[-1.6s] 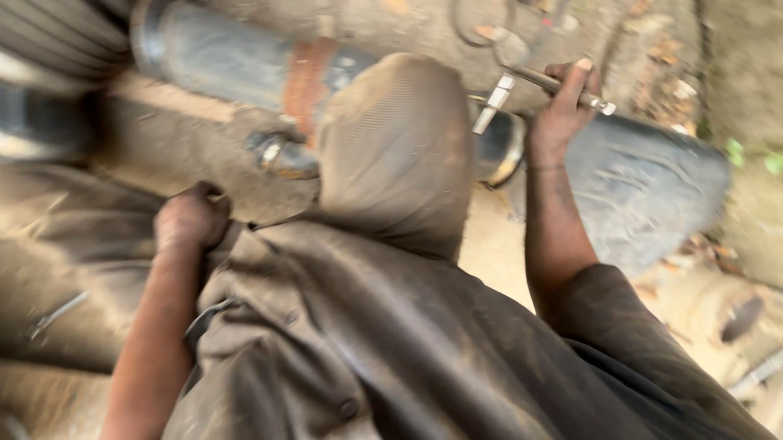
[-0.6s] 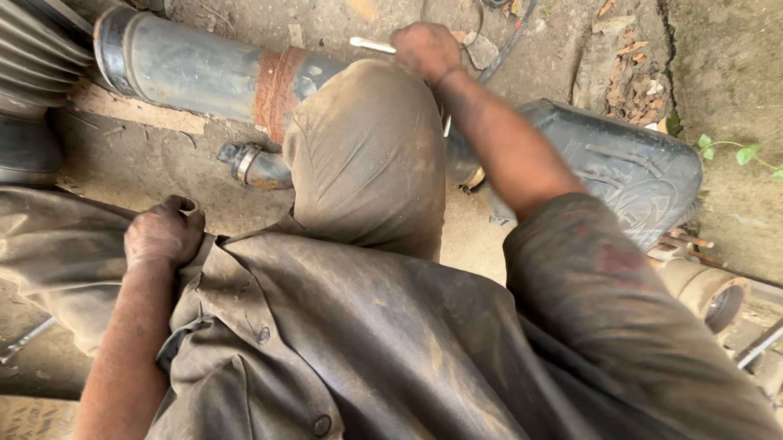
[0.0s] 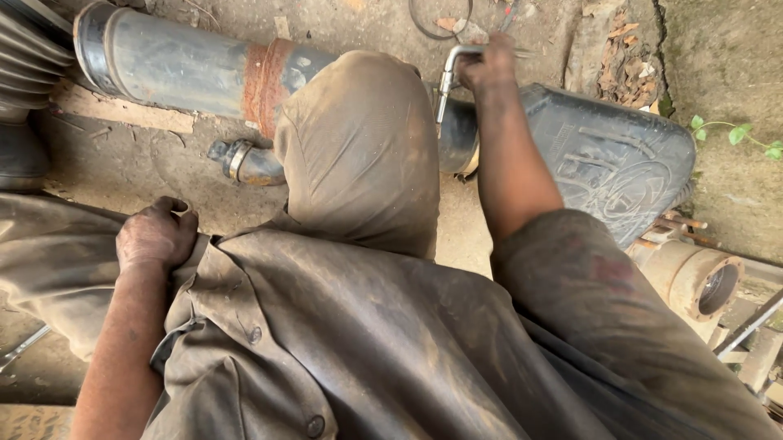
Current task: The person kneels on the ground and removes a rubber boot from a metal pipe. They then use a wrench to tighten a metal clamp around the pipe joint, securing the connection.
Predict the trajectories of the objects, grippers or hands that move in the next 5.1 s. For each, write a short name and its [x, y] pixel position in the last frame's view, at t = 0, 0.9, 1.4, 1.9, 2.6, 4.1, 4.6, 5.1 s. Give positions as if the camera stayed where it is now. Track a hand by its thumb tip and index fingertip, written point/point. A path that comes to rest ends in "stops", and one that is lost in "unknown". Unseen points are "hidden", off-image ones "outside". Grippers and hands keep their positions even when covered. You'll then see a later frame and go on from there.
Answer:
L-shaped metal socket wrench: [459, 51] [476, 74] [449, 56] [374, 41] [446, 59] [442, 80] [503, 64] [444, 53]
right hand: [499, 28]/[486, 33] [474, 47]/[468, 53] [444, 27]/[446, 34] [373, 46]/[382, 39] [442, 29]/[438, 36] [412, 51]/[420, 50] [544, 44]/[525, 50] [401, 55]/[408, 59]

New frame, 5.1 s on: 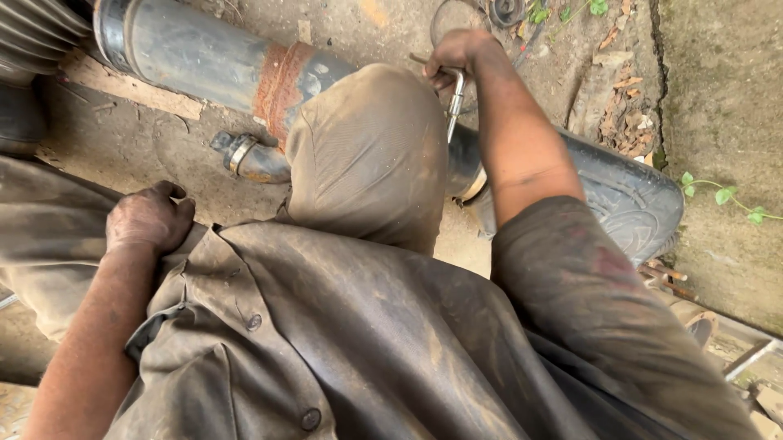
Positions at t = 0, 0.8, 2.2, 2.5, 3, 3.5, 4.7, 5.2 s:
L-shaped metal socket wrench: [459, 79] [470, 65] [484, 84] [477, 97] [419, 69] [493, 95] [498, 88] [448, 61]
right hand: [417, 75]/[423, 80] [484, 44]/[474, 48] [513, 56]/[489, 64] [503, 52]/[485, 62] [424, 76]/[435, 74] [510, 68]/[488, 76] [509, 59]/[490, 57] [438, 69]/[439, 68]

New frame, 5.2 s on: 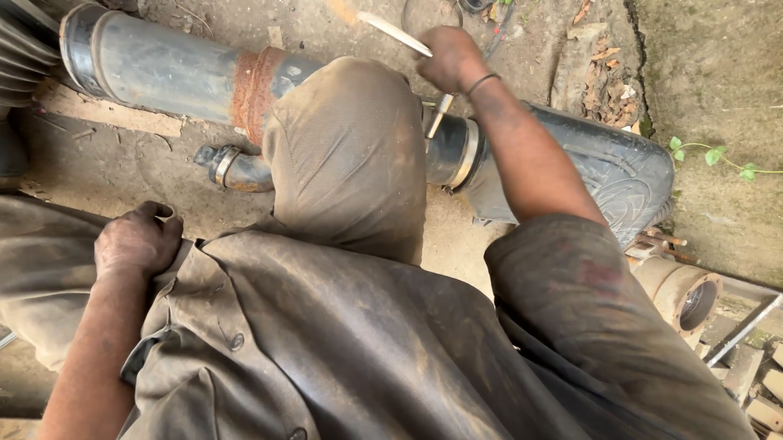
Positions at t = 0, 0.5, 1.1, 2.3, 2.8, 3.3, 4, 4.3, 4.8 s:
L-shaped metal socket wrench: [422, 49] [475, 57] [440, 84] [442, 63] [458, 57] [279, 25] [204, 196] [201, 202] [197, 204]
left hand: [183, 218]/[168, 210] [183, 218]/[167, 210] [181, 218]/[168, 209] [181, 218]/[168, 208] [182, 218]/[168, 211] [123, 71]/[136, 59] [215, 209]/[206, 221] [210, 227]/[195, 225] [210, 228]/[192, 230]
right hand: [414, 59]/[415, 57] [474, 23]/[463, 41] [424, 44]/[418, 46] [455, 21]/[444, 31] [476, 19]/[465, 18] outside [419, 101]/[432, 122] [424, 111]/[431, 122] [438, 106]/[428, 93]

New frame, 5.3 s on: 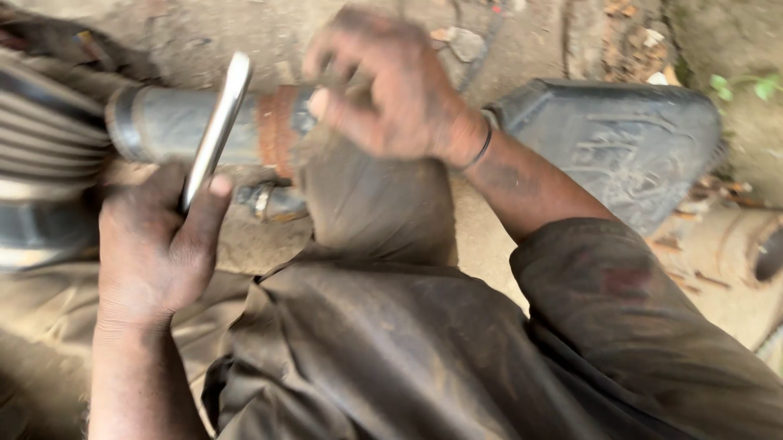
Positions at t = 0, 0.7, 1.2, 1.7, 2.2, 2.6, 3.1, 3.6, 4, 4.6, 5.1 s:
L-shaped metal socket wrench: [214, 137] [380, 123] [458, 94] [463, 98] [449, 64] [441, 76] [450, 82] [453, 91] stops
left hand: [215, 195]/[195, 216] [391, 192]/[355, 123] [260, 222]/[244, 209] [242, 249]/[229, 243] [245, 253]/[232, 247] [245, 255]/[234, 251] [245, 255]/[231, 250] [239, 258]/[226, 253] stops
right hand: [335, 105]/[333, 76] [338, 228]/[338, 224] [463, 96]/[464, 97] [467, 109]/[475, 116] [488, 113]/[485, 104] [467, 126]/[466, 112] [469, 140]/[471, 129] [450, 97]/[457, 77] [424, 183]/[435, 111] [433, 150]/[434, 121] [444, 154]/[429, 124]

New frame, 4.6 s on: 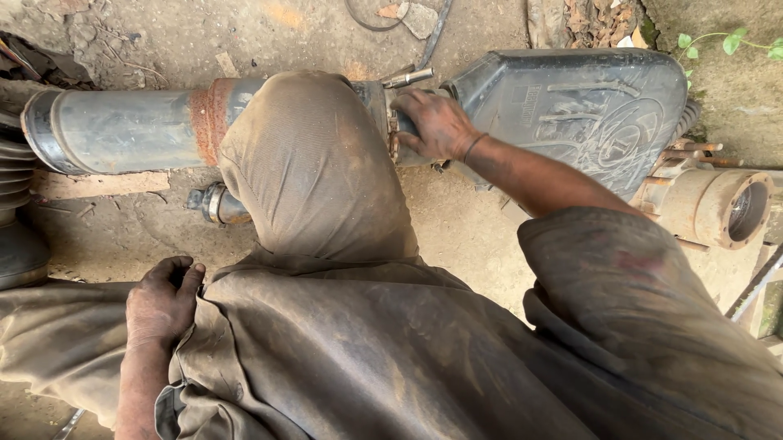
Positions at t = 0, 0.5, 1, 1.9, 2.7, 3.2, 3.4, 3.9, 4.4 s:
grey air intake pipe with plastic housing: [414, 125] [414, 125] [414, 125] [414, 125] [405, 101] [335, 50] [294, 58] [267, 70] [271, 51]
left hand: [200, 267]/[187, 262] [201, 266]/[188, 262] [201, 266]/[189, 262] [144, 221]/[122, 220] [226, 236]/[231, 198] [130, 194]/[137, 193] [76, 210]/[98, 210] [89, 235]/[50, 224] outside
right hand: [397, 135]/[397, 103] [410, 137]/[391, 107] [402, 165]/[407, 174] [395, 167]/[384, 173] [394, 167]/[391, 168] [322, 90]/[336, 92] [310, 98]/[310, 96] [311, 50]/[317, 58] [368, 41]/[370, 34]

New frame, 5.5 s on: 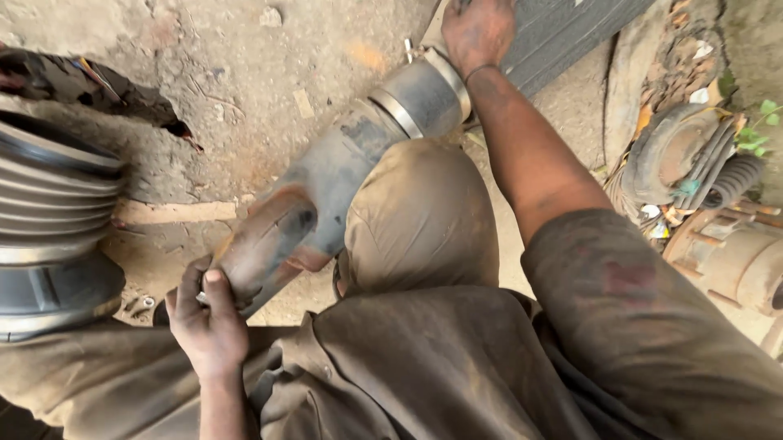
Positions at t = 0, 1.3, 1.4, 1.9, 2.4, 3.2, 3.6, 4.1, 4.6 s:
grey air intake pipe with plastic housing: [418, 100] [415, 88] [415, 87] [408, 84] [416, 70] stops
left hand: [216, 273]/[205, 262] [304, 263]/[259, 241] [299, 265]/[260, 248] [262, 258]/[232, 207] [118, 242]/[93, 244] [46, 313]/[78, 316] [34, 302]/[60, 291] [115, 278]/[140, 270] [122, 276]/[143, 272]

